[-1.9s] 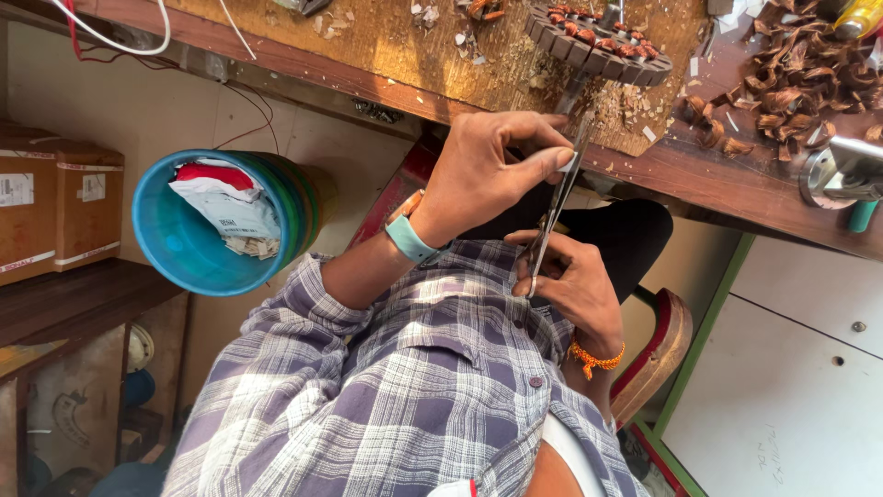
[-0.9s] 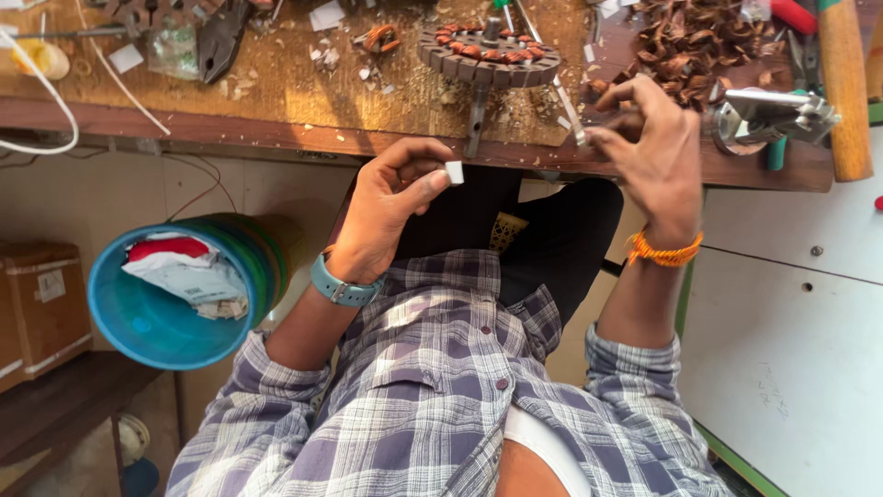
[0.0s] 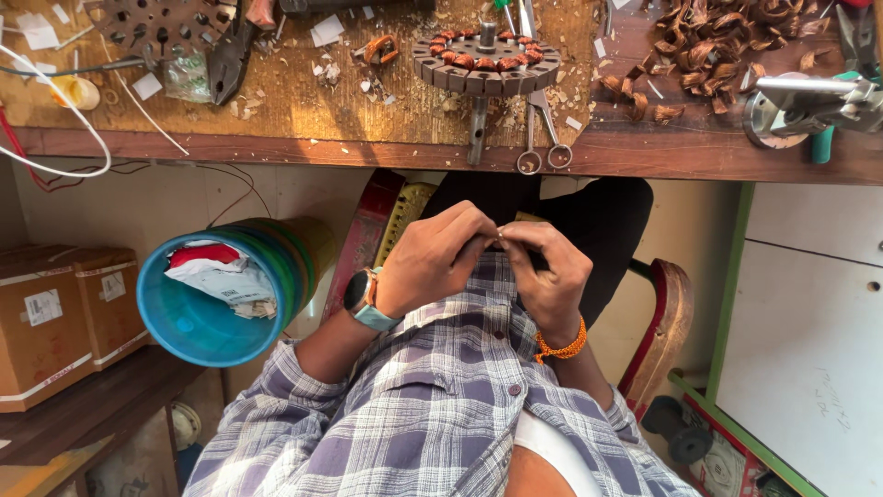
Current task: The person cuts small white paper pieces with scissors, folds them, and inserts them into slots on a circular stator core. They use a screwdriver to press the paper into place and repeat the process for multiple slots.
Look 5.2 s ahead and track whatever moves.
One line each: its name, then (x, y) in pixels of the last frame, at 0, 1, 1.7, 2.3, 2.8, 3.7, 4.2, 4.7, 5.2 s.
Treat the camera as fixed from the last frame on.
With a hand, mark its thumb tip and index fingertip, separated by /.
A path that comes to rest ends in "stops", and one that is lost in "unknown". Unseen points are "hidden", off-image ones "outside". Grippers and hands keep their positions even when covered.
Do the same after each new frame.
small white paper piece: (498, 235) (496, 206) hidden hidden hidden hidden (538, 249) (565, 222) (589, 198)
left hand: (487, 240)/(488, 232) (488, 214)/(486, 200) (510, 224)/(505, 208) (514, 227)/(509, 206) (516, 228)/(508, 208) (515, 229)/(500, 214) (519, 277)/(527, 248) (511, 227)/(494, 218) (497, 135)/(504, 48)
right hand: (503, 236)/(508, 228) (500, 207)/(506, 198) (545, 191)/(562, 179) (522, 192)/(545, 191) (537, 192)/(557, 192) (530, 195)/(542, 185) (554, 224)/(549, 225) (535, 210)/(533, 218) (594, 214)/(591, 188)

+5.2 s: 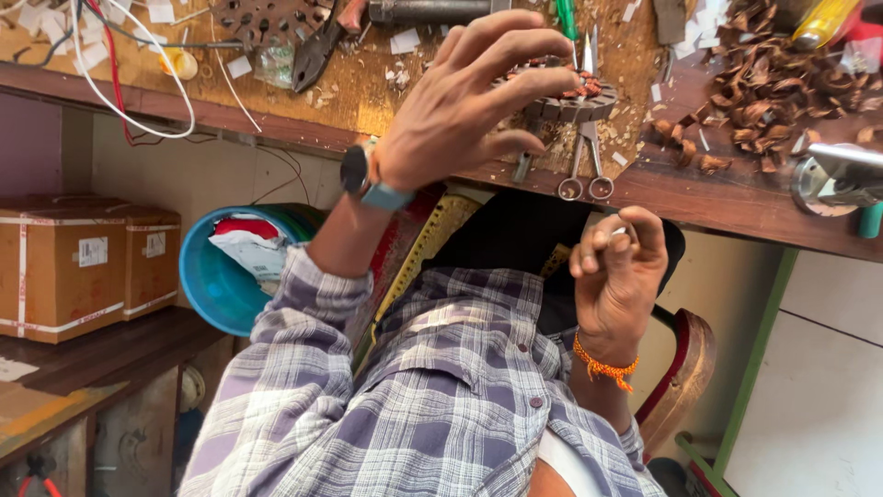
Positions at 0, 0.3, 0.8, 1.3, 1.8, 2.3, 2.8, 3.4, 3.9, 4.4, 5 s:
circular stator core with copper coils and shaft: (563, 91) (564, 78) (545, 77) (550, 77) (539, 73) (547, 84) (541, 91) (540, 101) (544, 105) (558, 98) (545, 113)
small white paper piece: (620, 232) (633, 215) (597, 174) (562, 135) (553, 135) (570, 99) (556, 101) (557, 110) (551, 116) (560, 103) (554, 122)
left hand: (541, 158)/(564, 78) (562, 86)/(589, 2) (549, 101)/outside (545, 98)/(563, 56) (550, 91)/(566, 49) (550, 95)/(568, 55) (552, 103)/(564, 59) (541, 115)/(561, 70) (538, 124)/(544, 85) (554, 120)/(541, 91) (526, 127)/(549, 95)
right hand: (622, 247)/(623, 223) (634, 213)/(648, 201) (556, 125)/(564, 130) (566, 132)/(582, 129) (558, 128)/(575, 127) (579, 98)/(589, 95) (568, 108)/(571, 98) (565, 109)/(571, 104) (575, 122)/(568, 115) (596, 114)/(573, 105) (565, 124)/(573, 117)

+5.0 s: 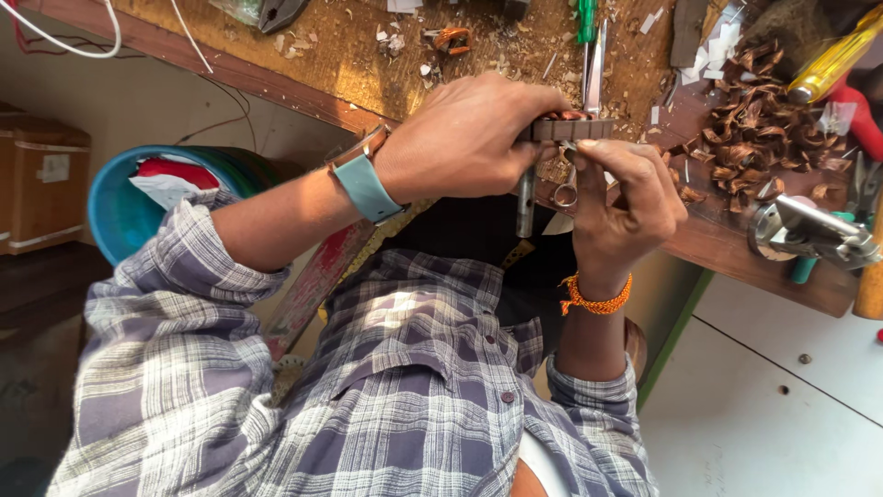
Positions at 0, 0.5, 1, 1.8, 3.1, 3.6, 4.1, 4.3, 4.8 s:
circular stator core with copper coils and shaft: (559, 130) (574, 131) (582, 127) (568, 107) (528, 156) (529, 172) (535, 167) (534, 160) (545, 158)
left hand: (540, 145)/(569, 114) (563, 149)/(567, 119) (554, 137)/(548, 118) (542, 130)/(544, 106) (527, 172)/(527, 128) (524, 203)/(522, 151) (526, 200)/(523, 151) (532, 194)/(523, 145) (525, 174)/(551, 118)
right hand: (580, 149)/(593, 144) (590, 151)/(593, 152) (591, 148)/(591, 143) (569, 146)/(563, 127) (530, 164)/(552, 132) (533, 194)/(556, 162) (536, 184)/(558, 165) (541, 182)/(561, 159) (549, 160)/(567, 138)

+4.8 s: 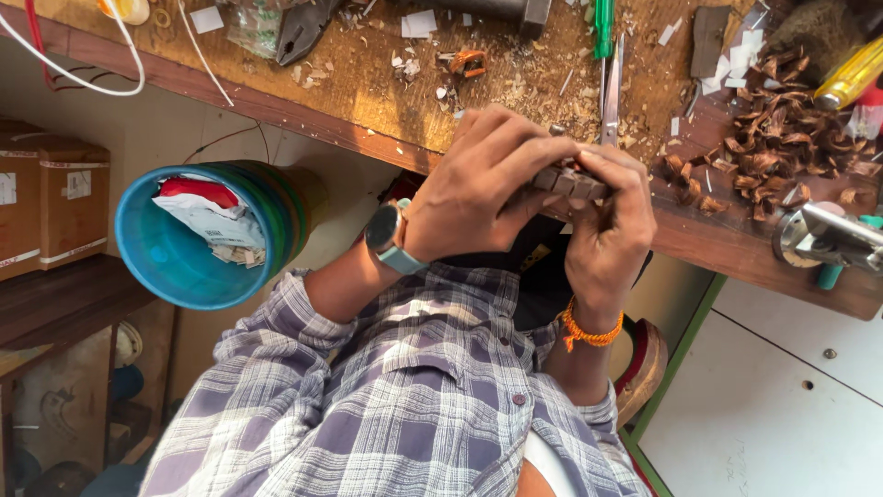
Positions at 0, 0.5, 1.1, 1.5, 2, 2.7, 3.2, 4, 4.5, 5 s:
circular stator core with copper coils and shaft: (563, 179) (538, 136) (548, 130) (547, 130) (565, 139) (578, 150) (581, 149) (575, 138) (575, 135) (562, 133)
green-handled screwdriver: (603, 32) (603, 32) (604, 7) (713, 82) (740, 132) (655, 269) (654, 265) (610, 261) (671, 221) (642, 194)
left hand: (542, 194)/(568, 143) (517, 168)/(536, 135) (545, 178)/(548, 147) (542, 178)/(549, 137) (563, 164)/(566, 122) (549, 177)/(577, 156) (554, 190)/(577, 155) (544, 165)/(594, 142) (542, 167)/(592, 96) (541, 157)/(586, 130)
right hand: (567, 181)/(584, 159) (565, 177)/(582, 125) (605, 40)/outside (682, 81)/(739, 33) (738, 129)/(730, 110) (630, 255)/(652, 242) (620, 247)/(651, 232) (582, 227)/(615, 222) (627, 198)/(653, 190) (595, 170)/(624, 163)

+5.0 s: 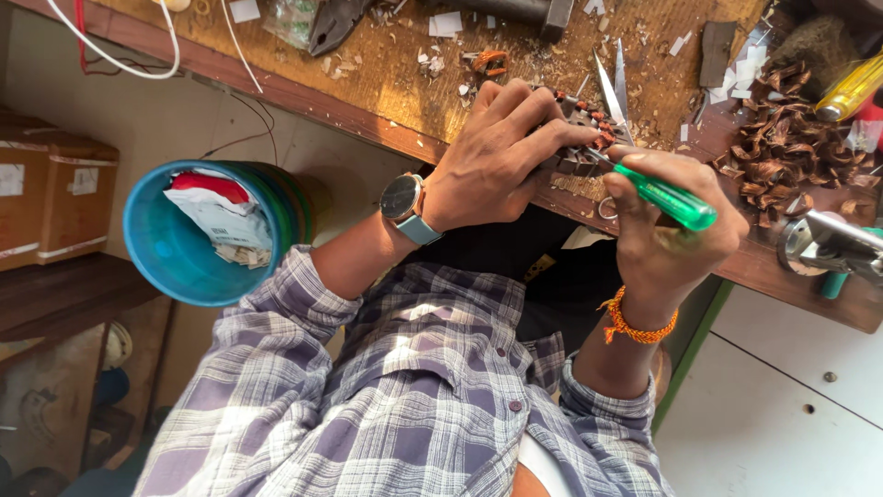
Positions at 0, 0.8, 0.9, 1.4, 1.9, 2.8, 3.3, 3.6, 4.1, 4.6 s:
metal scissors: (621, 124) (621, 124) (621, 124) (621, 124) (621, 124) (621, 124) (655, 180) (645, 201) (635, 288) (578, 299)
circular stator core with copper coils and shaft: (571, 134) (569, 139) (577, 136) (588, 125) stops
green-handled screwdriver: (654, 189) (680, 175) (680, 144) (693, 39) stops
small white paper piece: (444, 23) (444, 23) (444, 23) (444, 23) hidden hidden (406, 102) (462, 169) (552, 275) (590, 254)
left hand: (550, 158)/(597, 129) (530, 157)/(569, 114) (540, 145)/(574, 120) (563, 161)/(600, 91) (433, 25)/(458, 8) (399, 28)/(395, 17) (428, 109)/(425, 82) (444, 189)/(442, 180) (559, 263)/(557, 269) (600, 253)/(595, 253)
right hand: (605, 168)/(633, 163) (656, 173)/(668, 162) (675, 148)/(691, 131) (680, 246)/(675, 234) (641, 266)/(639, 256) (644, 193)/(672, 186) (647, 254)/(681, 223) (636, 267)/(683, 228) (563, 302)/(571, 280) (535, 382)/(522, 318)

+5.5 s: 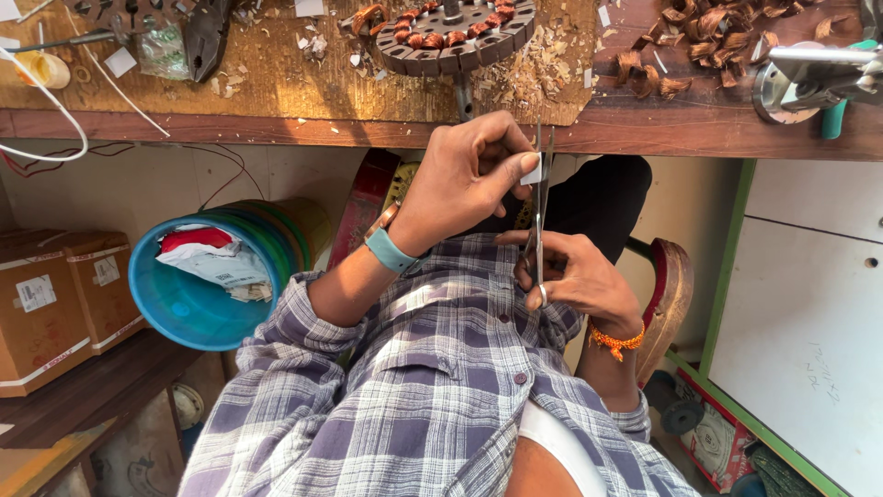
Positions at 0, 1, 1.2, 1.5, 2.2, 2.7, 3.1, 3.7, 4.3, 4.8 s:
metal scissors: (539, 214) (534, 207) (554, 218) (685, 179) (620, 182) (630, 221) (644, 186) (523, 209) (523, 200) (518, 195)
small white paper piece: (531, 168) (520, 163) (523, 157) (528, 193) hidden hidden hidden (511, 163) (508, 158) (499, 151)
left hand: (533, 158)/(525, 164) (521, 148)/(513, 153) (524, 146)/(520, 149) (528, 194)/(557, 149) (525, 235)/(565, 189) (526, 231)/(523, 228) (521, 189)/(529, 173) (511, 153)/(509, 147) (507, 148)/(506, 146) (499, 138)/(500, 138)
right hand: (522, 307)/(500, 242) (528, 299)/(514, 257) (523, 293)/(517, 263) (583, 228)/(591, 165) (537, 230)/(541, 209) (524, 219)/(543, 207) (532, 189)/(553, 177) (509, 302)/(485, 242) (512, 302)/(486, 236) (509, 296)/(489, 243)

